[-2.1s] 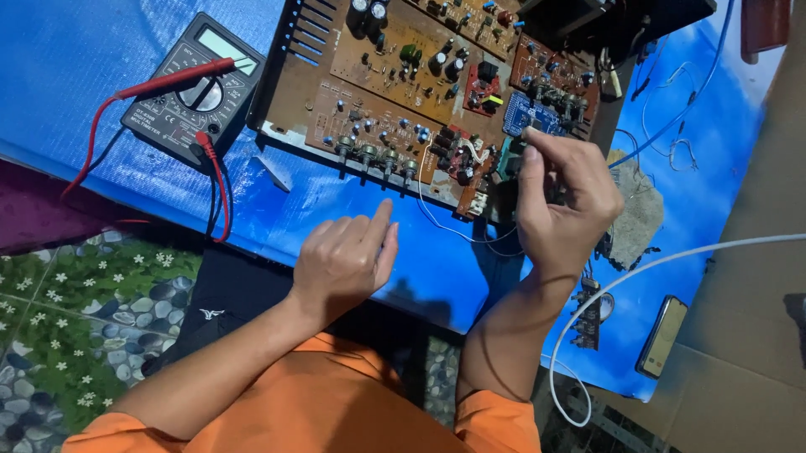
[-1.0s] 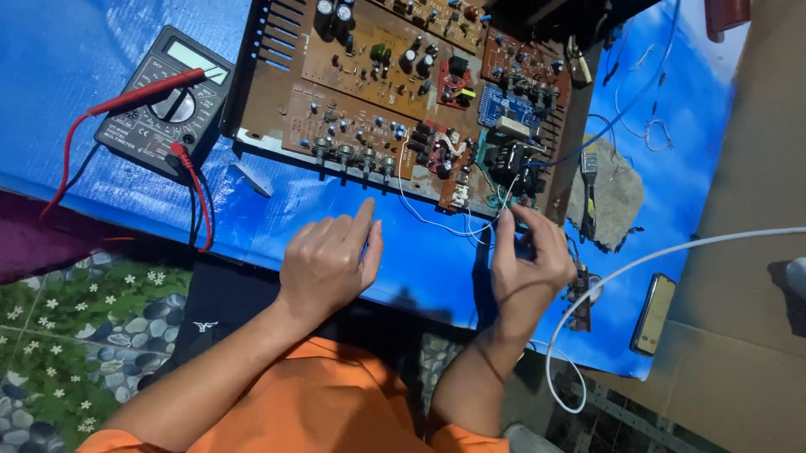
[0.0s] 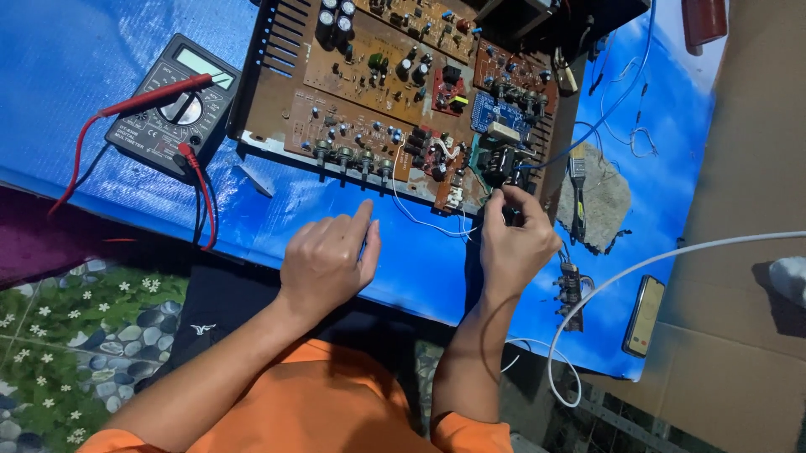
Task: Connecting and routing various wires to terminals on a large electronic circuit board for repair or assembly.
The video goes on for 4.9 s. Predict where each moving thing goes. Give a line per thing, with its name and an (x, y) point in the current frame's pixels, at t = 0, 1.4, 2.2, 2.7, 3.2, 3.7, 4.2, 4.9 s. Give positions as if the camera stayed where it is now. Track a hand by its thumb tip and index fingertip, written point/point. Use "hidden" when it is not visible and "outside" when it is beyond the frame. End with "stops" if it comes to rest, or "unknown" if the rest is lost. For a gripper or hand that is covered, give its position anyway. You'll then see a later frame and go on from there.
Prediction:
right hand: (504, 195)/(505, 188) (506, 195)/(511, 199) (491, 244)/(495, 236) (508, 218)/(511, 215) (522, 194)/(521, 196) (519, 195)/(522, 195) (513, 211)/(515, 210) (482, 235)/(488, 227)

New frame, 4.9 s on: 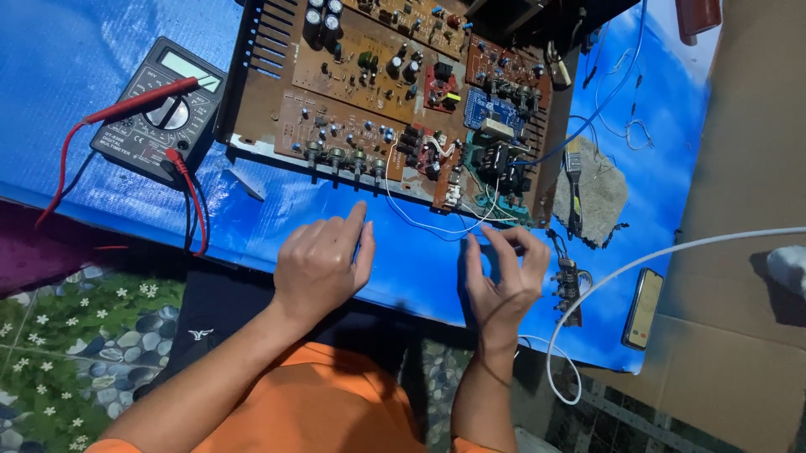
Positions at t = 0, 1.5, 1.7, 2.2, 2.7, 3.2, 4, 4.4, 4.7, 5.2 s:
long thin white wire: (429, 226) (449, 95) (447, 93) (441, 121) stops
short thin white wire: (482, 219) (482, 219) (482, 219) (482, 219) (480, 200) (477, 188) (474, 188) (472, 191) (470, 201) (477, 192)
right hand: (476, 234)/(482, 225) (494, 154)/(497, 153) (489, 169)/(499, 157) (488, 235)/(499, 227) (511, 186)/(511, 183) (500, 171)/(499, 169) (492, 168)/(486, 163) (484, 186)/(484, 174) (491, 216)/(494, 210) (458, 206)/(465, 203)

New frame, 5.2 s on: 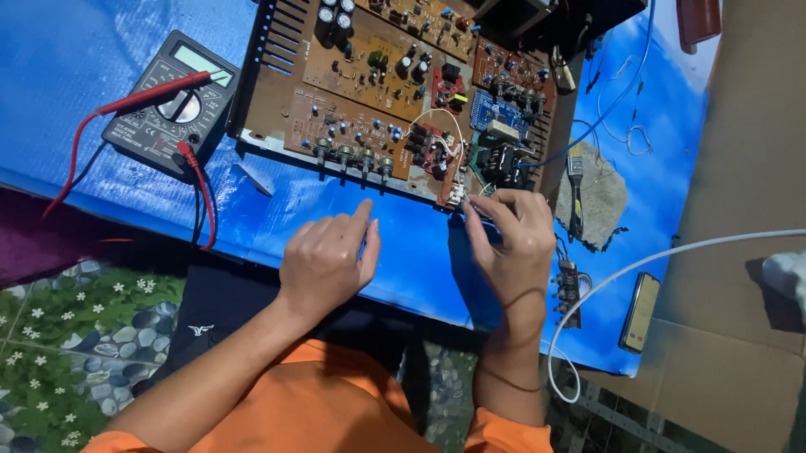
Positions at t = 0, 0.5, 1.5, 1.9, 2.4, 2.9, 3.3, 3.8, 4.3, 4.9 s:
long thin white wire: (456, 125) (459, 102) (463, 79) (455, 81) (453, 84) (450, 82) (443, 78) (446, 85) (461, 158) (448, 62)
short thin white wire: (485, 190) (491, 221) stops
right hand: (465, 203)/(473, 201) (512, 165)/(509, 163) (564, 89)/(556, 62) (554, 100)/(542, 80) (558, 101)/(537, 88) (552, 89)/(536, 77) (544, 99)/(524, 84) (538, 105)/(522, 95) (526, 117)/(508, 101) (665, 65)/(665, 43)

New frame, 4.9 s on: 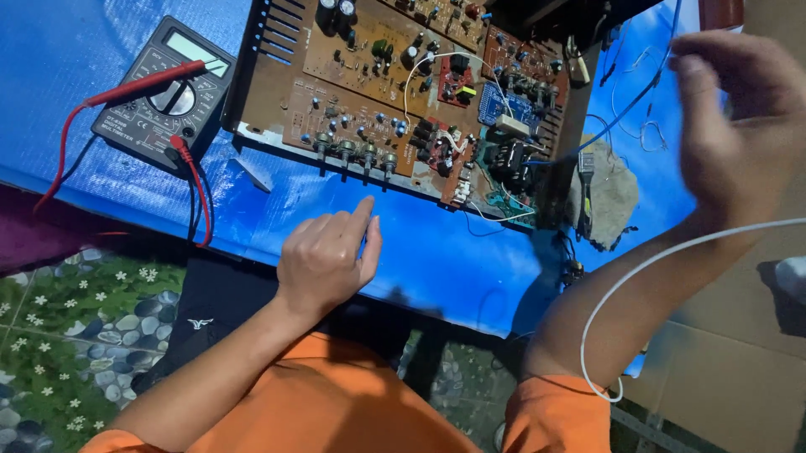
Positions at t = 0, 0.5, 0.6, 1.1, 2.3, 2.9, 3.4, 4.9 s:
long thin white wire: (458, 53) (458, 53) (458, 53) (446, 59) (473, 81) (471, 192) (467, 196) (468, 202)
right hand: (686, 66)/(687, 42) (531, 88)/(534, 73) (517, 88)/(517, 72) (488, 90)/(495, 81) (530, 115)/(532, 111) (535, 144)/(534, 132) (531, 152)/(530, 139) (531, 161)/(532, 134)

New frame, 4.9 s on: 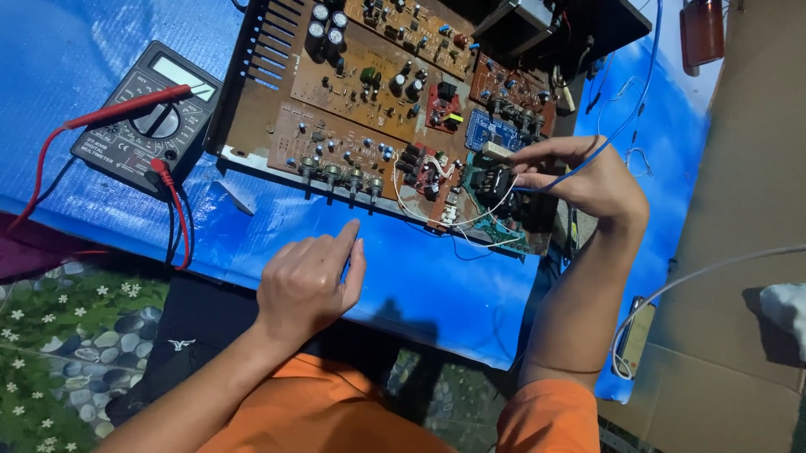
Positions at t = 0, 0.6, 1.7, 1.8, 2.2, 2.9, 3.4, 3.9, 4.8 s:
long thin white wire: (450, 224) (445, 228) (437, 229) (436, 229) (435, 230) (420, 223) (427, 207) (444, 143) (430, 141)
right hand: (515, 183)/(516, 155) (579, 178)/(580, 150) (470, 231)/(465, 224) (469, 230)/(466, 228) (462, 231)/(462, 220) (429, 223)/(433, 217) (438, 213)/(447, 208) (477, 163)/(470, 154) (460, 175)/(453, 164)

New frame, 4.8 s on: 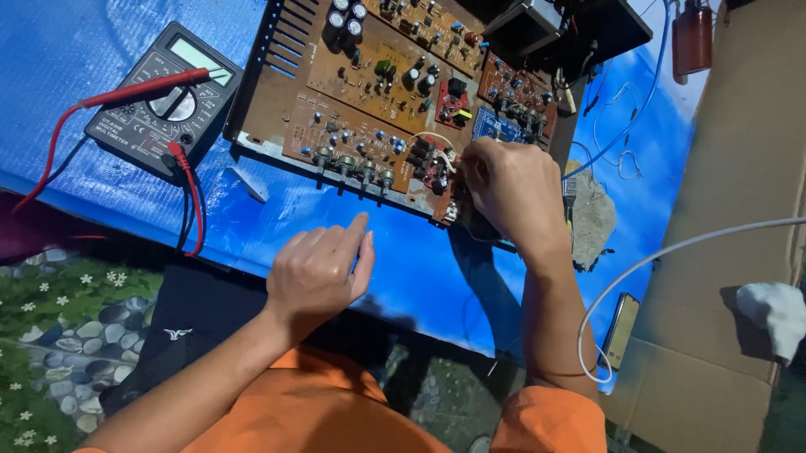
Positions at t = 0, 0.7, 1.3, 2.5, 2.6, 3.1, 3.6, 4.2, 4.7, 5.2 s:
long thin white wire: (443, 138) (438, 121) (436, 125) (446, 122) (450, 120) (481, 185) (458, 207) (457, 208) (467, 188) (507, 175)
left hand: (362, 231)/(363, 214) (361, 231)/(362, 213) (362, 232)/(363, 214) (363, 233)/(363, 215) (363, 233)/(363, 215) (358, 230)/(359, 212) (358, 229)/(357, 211) (364, 242)/(372, 226) (454, 203)/(460, 161) (501, 171)/(459, 175)
right hand: (472, 173)/(465, 162) (467, 153)/(460, 148) (465, 160)/(456, 154) (491, 155)/(481, 124) (496, 153)/(483, 122) (558, 175)/(545, 151) (531, 228)/(537, 192) (523, 208)/(520, 191) (531, 178)/(532, 176) (540, 159)/(540, 156)

